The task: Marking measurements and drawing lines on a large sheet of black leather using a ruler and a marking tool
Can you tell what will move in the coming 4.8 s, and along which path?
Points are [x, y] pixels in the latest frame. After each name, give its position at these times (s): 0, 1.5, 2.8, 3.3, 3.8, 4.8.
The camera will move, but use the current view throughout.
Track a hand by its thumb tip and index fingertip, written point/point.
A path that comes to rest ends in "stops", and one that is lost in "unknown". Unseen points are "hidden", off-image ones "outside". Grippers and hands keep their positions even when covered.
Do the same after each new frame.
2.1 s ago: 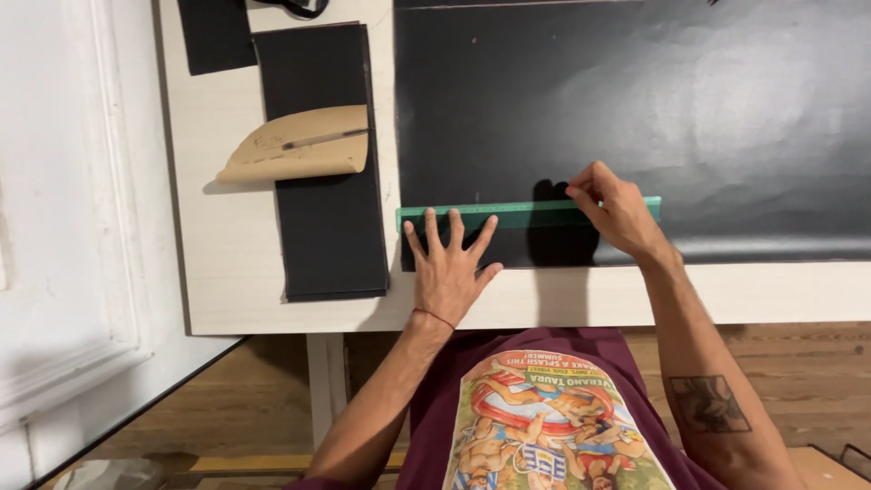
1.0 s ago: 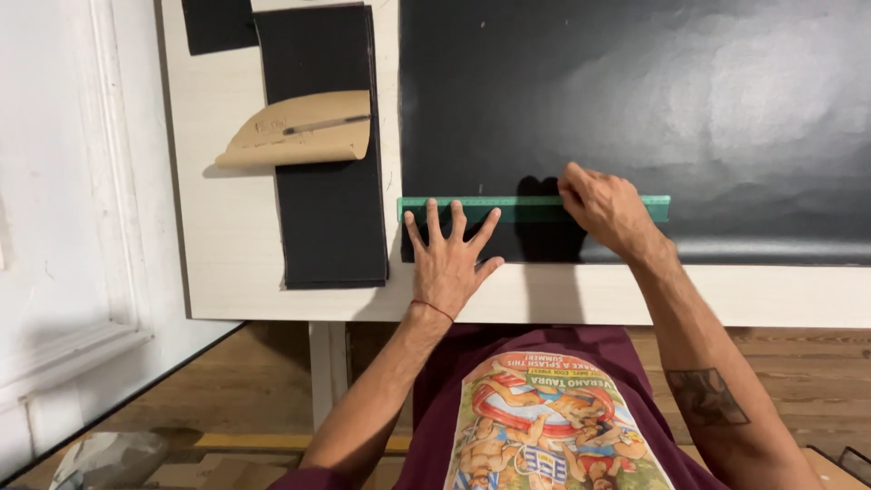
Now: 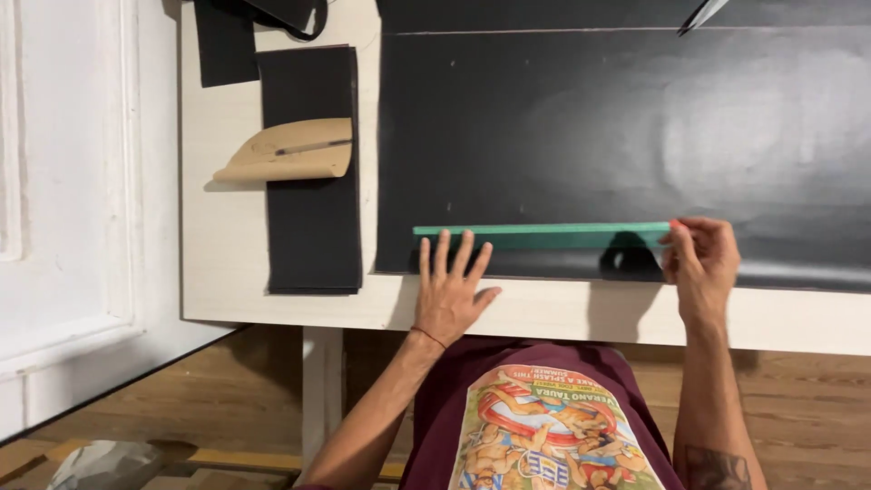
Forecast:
green plastic ruler: [544, 237] [659, 225] stops
small red tailor's chalk: [675, 223] [619, 209] [610, 191] [705, 203] [682, 205] [674, 205]
left hand: [503, 290]/[489, 244] [595, 284]/[598, 235] [599, 282]/[599, 233] [619, 292]/[616, 231] [624, 289]/[619, 230] [616, 291]/[618, 231]
right hand: [677, 222]/[685, 228] [620, 215]/[623, 207] [615, 200]/[618, 190] [707, 208]/[708, 194] [681, 211]/[688, 208] [677, 216]/[682, 210]

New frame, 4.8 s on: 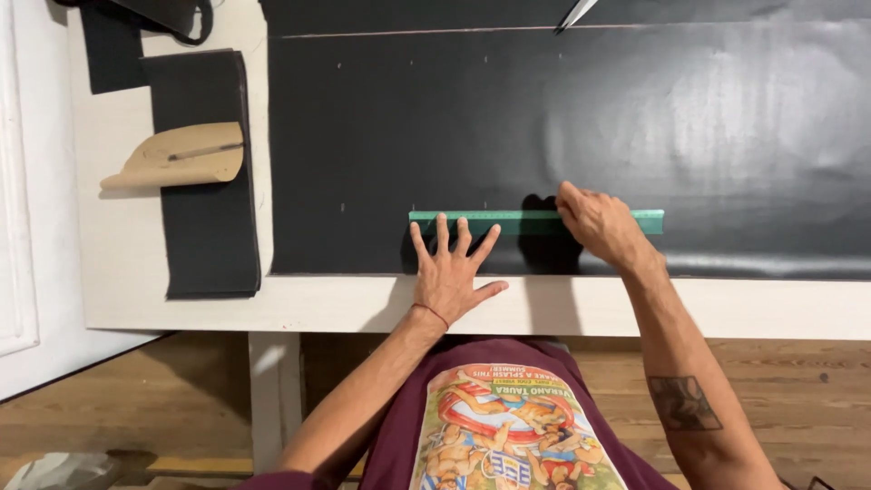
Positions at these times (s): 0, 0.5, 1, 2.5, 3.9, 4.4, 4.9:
green plastic ruler: [536, 223] [574, 239] [696, 227] [699, 221] stops
small red tailor's chalk: [559, 201] [742, 246] [866, 244] [638, 199] [737, 181] [719, 196] [715, 199]
left hand: [504, 288]/[500, 229] [528, 304]/[514, 245] [648, 294]/[630, 233] [641, 291]/[632, 229] [661, 299]/[650, 229] stops
right hand: [563, 212]/[567, 206] [744, 245]/[746, 249] [869, 244]/outside [637, 207]/[646, 202] [740, 184]/[741, 179] [725, 204]/[728, 197] [715, 208]/[722, 201]

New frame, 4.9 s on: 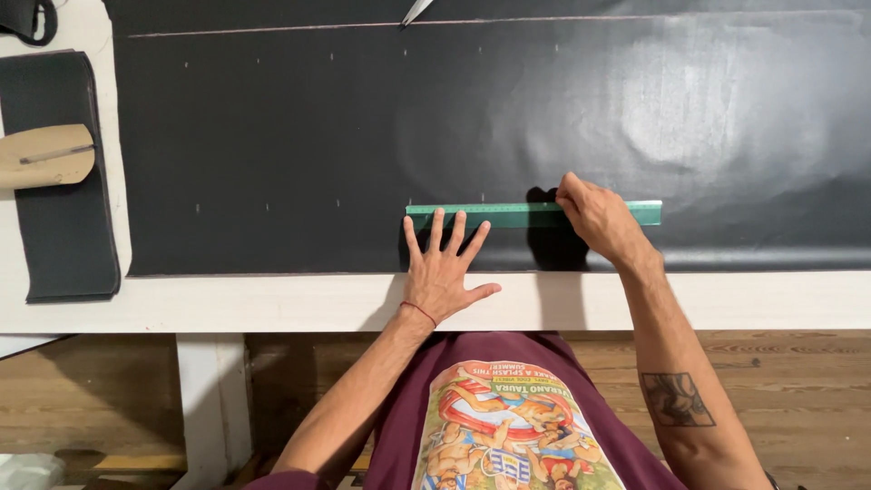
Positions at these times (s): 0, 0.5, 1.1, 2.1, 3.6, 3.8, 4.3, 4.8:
green plastic ruler: [533, 215] [536, 215] [534, 215] [705, 213] [698, 213] stops
small red tailor's chalk: [558, 195] [559, 195] [582, 178] [859, 236] [634, 194] [633, 193] stops
left hand: [500, 290]/[488, 225] [498, 291]/[490, 225] [498, 294]/[489, 227] [652, 290]/[636, 222] [640, 285]/[634, 223] [636, 285]/[632, 222] stops
right hand: [558, 204]/[564, 197] [561, 204]/[567, 198] [584, 184]/[585, 172] [854, 236]/[851, 233] [633, 198]/[634, 190] [633, 199]/[632, 192] [630, 198]/[630, 190] [627, 194]/[629, 187]

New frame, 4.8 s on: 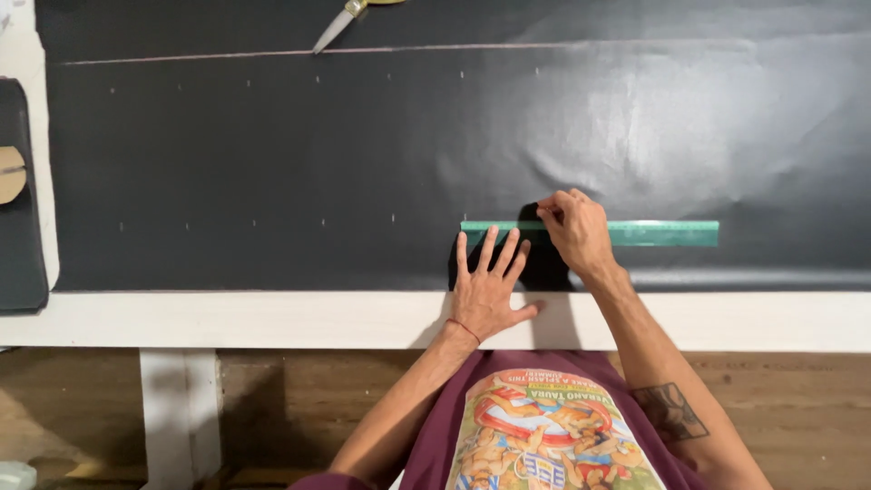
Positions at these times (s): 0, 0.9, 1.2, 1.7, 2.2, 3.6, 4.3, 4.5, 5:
green plastic ruler: [589, 234] [592, 235] [592, 234] [590, 235] [588, 236] [720, 248] [759, 240] stops
small red tailor's chalk: [540, 208] [623, 214] [614, 215] [611, 214] [612, 211] [815, 237] [852, 237] [817, 231] [683, 212]
left hand: [537, 306]/[530, 243] [557, 308]/[551, 242] [558, 308]/[553, 242] [557, 308]/[550, 245] [556, 310]/[549, 246] [674, 319]/[657, 251] [702, 311]/[690, 245] [699, 311]/[690, 247] [695, 308]/[687, 245]
right hand: [539, 215]/[541, 208] [625, 217]/[626, 208] [616, 218]/[619, 212] [611, 220]/[612, 214] [610, 217]/[613, 212] [817, 240]/[818, 235] [854, 241]/[855, 239] [822, 234]/[829, 223] [686, 214]/[685, 208]

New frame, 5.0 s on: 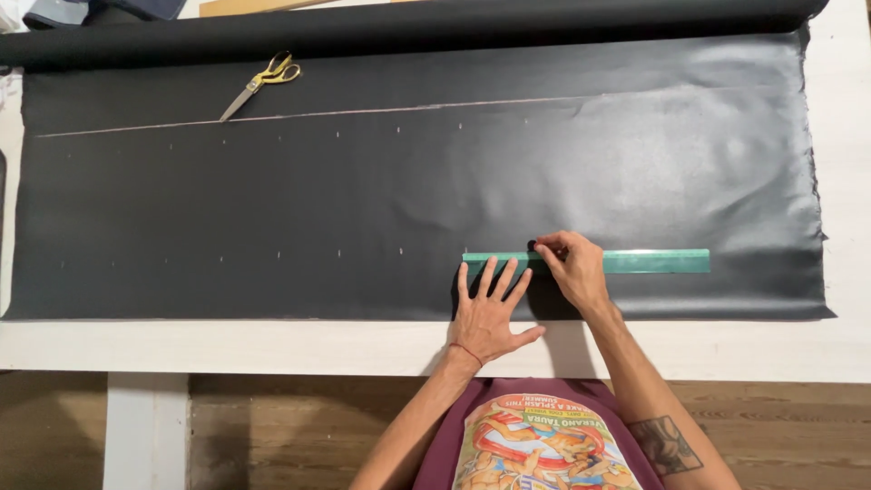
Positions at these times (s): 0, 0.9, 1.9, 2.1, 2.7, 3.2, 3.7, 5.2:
green plastic ruler: [587, 263] [583, 264] [584, 264] [584, 264] [586, 265] [588, 264] [586, 264] [741, 272]
small red tailor's chalk: [536, 244] [540, 248] [559, 229] [617, 224] [613, 242] [604, 242] [606, 240] outside
left hand: [543, 331]/[531, 272] [538, 330]/[531, 272] [540, 333]/[530, 272] [549, 335]/[534, 271] [553, 335]/[541, 272] [555, 334]/[543, 272] [552, 335]/[543, 273] [688, 343]/[671, 277]
right hand: [538, 245]/[538, 240] [539, 255]/[542, 249] [558, 233]/[559, 224] [612, 227]/[617, 220] [617, 247]/[617, 239] [605, 245]/[605, 239] [604, 247]/[606, 240] outside

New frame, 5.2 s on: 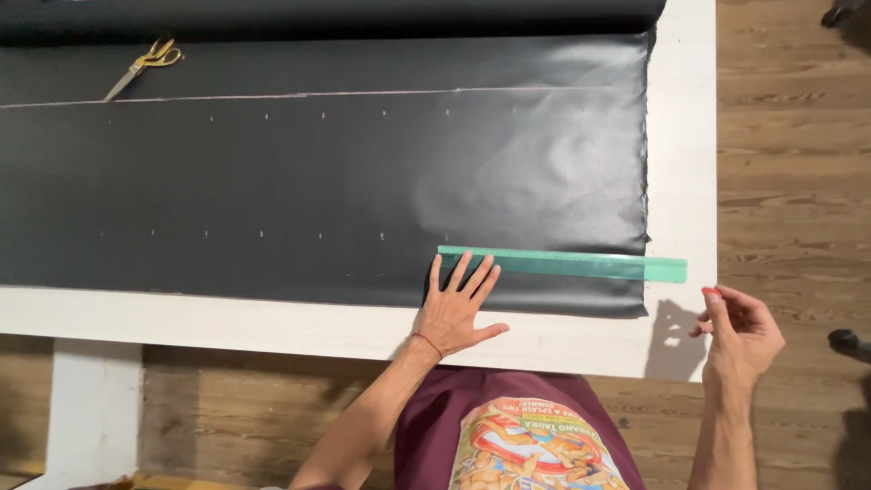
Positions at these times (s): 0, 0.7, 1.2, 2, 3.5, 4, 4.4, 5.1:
small red tailor's chalk: [710, 291] [671, 274] [544, 244] [521, 239] [617, 250] [629, 245] [604, 241] [590, 236]
left hand: [508, 329]/[499, 266] [514, 325]/[504, 261] [515, 322]/[507, 263] [513, 320]/[504, 260] [523, 325]/[517, 260] [532, 323]/[528, 260] stops
right hand: [711, 291]/[718, 290] [670, 275]/[676, 274] [542, 246]/[548, 239] [522, 240]/[525, 239] [615, 252]/[623, 246] [630, 249]/[630, 241] [603, 244]/[606, 233] [591, 243]/[590, 238]

